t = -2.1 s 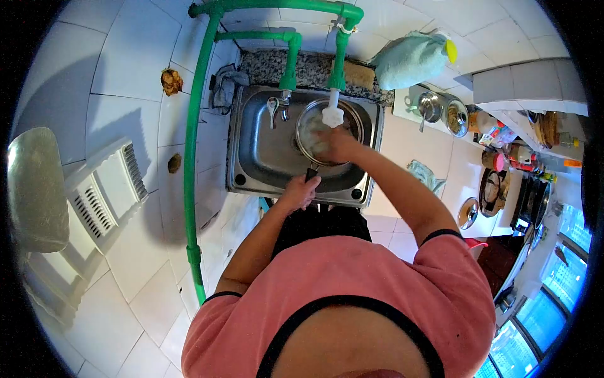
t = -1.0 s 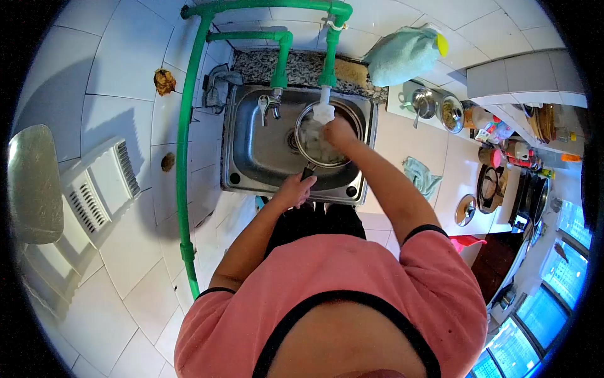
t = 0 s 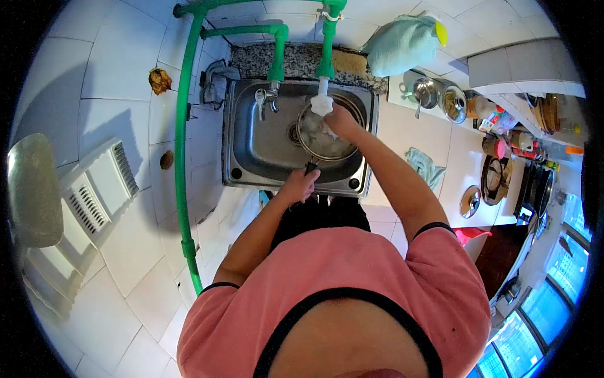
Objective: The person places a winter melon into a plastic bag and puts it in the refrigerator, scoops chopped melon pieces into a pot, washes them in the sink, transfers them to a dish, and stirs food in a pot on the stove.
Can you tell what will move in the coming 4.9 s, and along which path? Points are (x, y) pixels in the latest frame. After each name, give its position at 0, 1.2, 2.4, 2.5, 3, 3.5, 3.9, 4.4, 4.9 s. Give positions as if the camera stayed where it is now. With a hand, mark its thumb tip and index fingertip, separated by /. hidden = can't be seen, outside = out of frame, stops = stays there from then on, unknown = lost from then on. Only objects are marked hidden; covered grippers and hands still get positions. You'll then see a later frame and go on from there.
steel saucepan with black handle: (329, 129) (327, 128) (328, 159) (329, 161) (328, 158) (332, 163) (348, 175) (357, 186) (359, 189)
chopped winter melon pieces: (323, 137) (314, 131) (320, 166) (322, 168) (311, 166) (310, 170) (312, 165) hidden hidden
left hand: (318, 171)/(310, 183) (315, 171)/(307, 183) (307, 203)/(299, 214) (307, 204)/(299, 215) (304, 200)/(297, 209) (308, 195)/(302, 204) (329, 194)/(325, 200) (344, 190)/(341, 195) (351, 186)/(350, 190)
right hand: (324, 121)/(322, 106) (322, 143)/(317, 121) (317, 144)/(311, 133) (312, 148)/(306, 134) (298, 151)/(293, 136) (292, 160)/(287, 140) (289, 173)/(282, 147) (283, 176)/(276, 151) (277, 170)/(272, 170)

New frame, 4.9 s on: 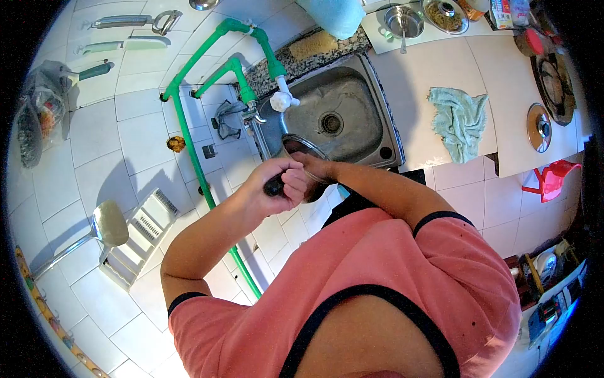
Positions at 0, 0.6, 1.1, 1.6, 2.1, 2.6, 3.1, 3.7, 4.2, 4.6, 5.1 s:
steel saucepan with black handle: (307, 163) (302, 168) (312, 138) (291, 125) (302, 124) (306, 123) (309, 122) (312, 115) (313, 120) (312, 120) (310, 111)
white ceramic dish: hidden hidden hidden hidden hidden hidden hidden hidden (465, 69) (452, 66) (452, 66)
light green dishcloth: (459, 122) (459, 122) (459, 122) (459, 122) (459, 122) (459, 122) (459, 122) (459, 122) (459, 122) (459, 122) (491, 126)
chopped winter melon pieces: hidden hidden (310, 141) (288, 129) (302, 124) (308, 123) (310, 121) (314, 114) (316, 118) (313, 117) (312, 111)
left hand: (300, 163)/(289, 169) (293, 167)/(287, 174) (306, 183)/(304, 193) (305, 169)/(304, 184) (307, 165)/(308, 174) (322, 164)/(324, 175) (323, 162)/(328, 170) (327, 158)/(330, 167) (324, 167)/(328, 176) (329, 166)/(331, 178) (329, 158)/(332, 168)
right hand: (293, 167)/(282, 169) (291, 179)/(283, 172) (299, 113)/(300, 105) (280, 113)/(276, 106) (350, 62)/(353, 60) unknown

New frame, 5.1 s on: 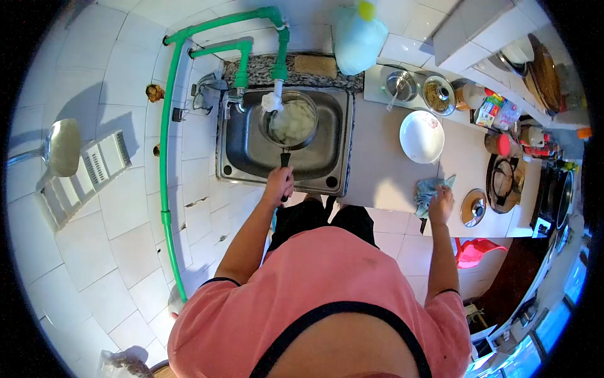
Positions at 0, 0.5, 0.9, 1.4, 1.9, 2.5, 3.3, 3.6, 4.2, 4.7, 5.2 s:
steel saucepan with black handle: (291, 121) (257, 140) (248, 143) (281, 124) (284, 128) (281, 133) (285, 134) (285, 132) stops
chopped winter melon pieces: (293, 122) (258, 141) (249, 144) (282, 128) (286, 131) (281, 137) (283, 143) (289, 139) (288, 136) (283, 128) (281, 133)
left hand: (289, 167)/(288, 177) (256, 191)/(253, 200) (247, 190)/(245, 197) (262, 155)/(267, 168) (282, 151)/(278, 161) (276, 156)/(273, 168) (278, 158)/(273, 171) (278, 157)/(272, 170) (277, 153)/(272, 165) (281, 152)/(274, 162) (277, 151)/(271, 161)
right hand: (432, 195)/(435, 186) (298, 103)/(294, 103) (278, 104)/(281, 109) (301, 139)/(304, 131) (311, 130)/(315, 115) (286, 124)/(287, 120) (286, 140)/(281, 130) (287, 141)/(281, 130) (297, 134)/(292, 120) (286, 114)/(285, 96) (267, 103)/(272, 98)

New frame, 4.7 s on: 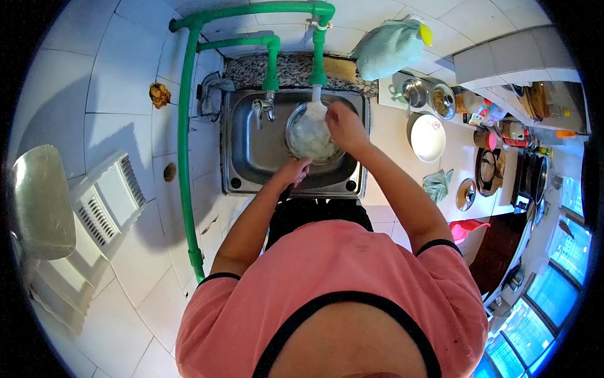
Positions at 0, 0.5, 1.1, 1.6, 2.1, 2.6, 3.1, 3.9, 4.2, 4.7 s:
steel saucepan with black handle: (316, 132) (312, 136) (335, 151) (400, 178) (403, 175) (411, 175) stops
chopped winter melon pieces: (311, 136) (308, 141) (320, 162) (395, 177) (406, 174) (404, 170) (409, 167) (419, 174) (446, 170) (437, 134)
left hand: (310, 161)/(304, 173) (305, 160)/(300, 171) (326, 180)/(316, 190) (383, 195)/(372, 201) (412, 170)/(404, 167) (407, 152)/(405, 159) (408, 164)/(407, 165) (419, 169)/(418, 169) (450, 162)/(447, 160) (438, 130)/(432, 129)
right hand: (328, 123)/(326, 104) (316, 113)/(319, 106) (314, 121)/(322, 109) (406, 181)/(409, 170) (408, 172)/(412, 166) (422, 159)/(410, 158) (421, 170)/(416, 167) (428, 177)/(424, 174) (455, 170)/(452, 164) (445, 138)/(441, 134)

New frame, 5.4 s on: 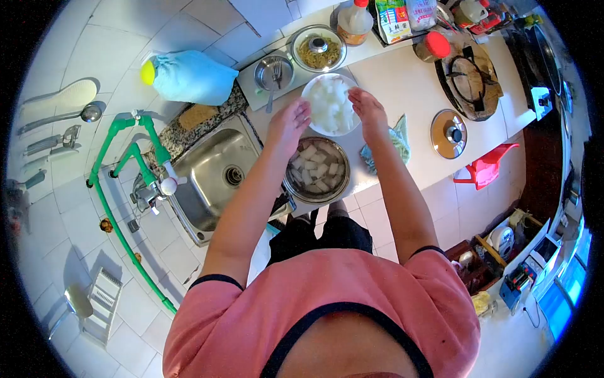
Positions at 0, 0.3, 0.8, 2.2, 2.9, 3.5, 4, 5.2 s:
left hand: (295, 103)/(303, 101) (291, 161)/(300, 163) (303, 148)/(311, 147) (311, 159)/(318, 157) (329, 103)/(332, 100) (326, 104)/(334, 88) (325, 106)/(330, 87) (297, 173)/(295, 168)
right hand: (364, 93)/(353, 90) (342, 163)/(333, 160) (341, 163)/(330, 157) (319, 163)/(319, 156) (344, 107)/(339, 99) (343, 109)/(341, 90) (341, 103)/(339, 81) (306, 164)/(304, 165)

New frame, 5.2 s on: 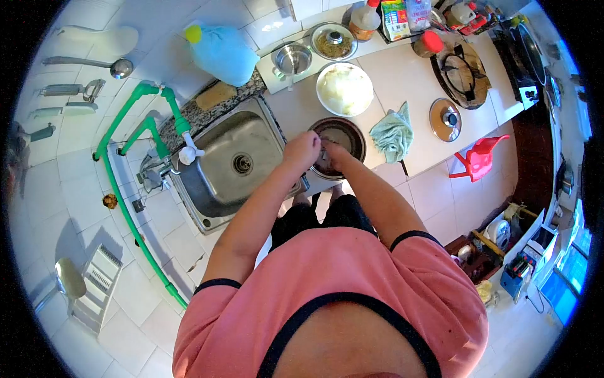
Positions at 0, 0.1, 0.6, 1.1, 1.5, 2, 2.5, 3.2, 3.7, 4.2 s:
steel saucepan with black handle: (336, 147) (336, 147) (336, 147) (333, 148) (333, 148) (333, 148) (333, 148) (334, 147) (324, 144) (307, 129)
left hand: (316, 144)/(314, 141) (307, 146)/(303, 141) (307, 160)/(301, 154) (307, 156)/(302, 154) (306, 155)/(300, 152) (306, 154)/(300, 151) (307, 159)/(301, 162) (308, 163)/(303, 170) (298, 161)/(295, 172) (286, 149)/(288, 163)
right hand: (319, 144)/(316, 147) (313, 140)/(310, 143) (322, 144)/(321, 143) (340, 88)/(340, 83) (334, 85)/(337, 79) (348, 88)/(348, 81) (348, 140)/(341, 132) (321, 139)/(324, 136) (342, 82)/(341, 79) (374, 94)/(376, 91)

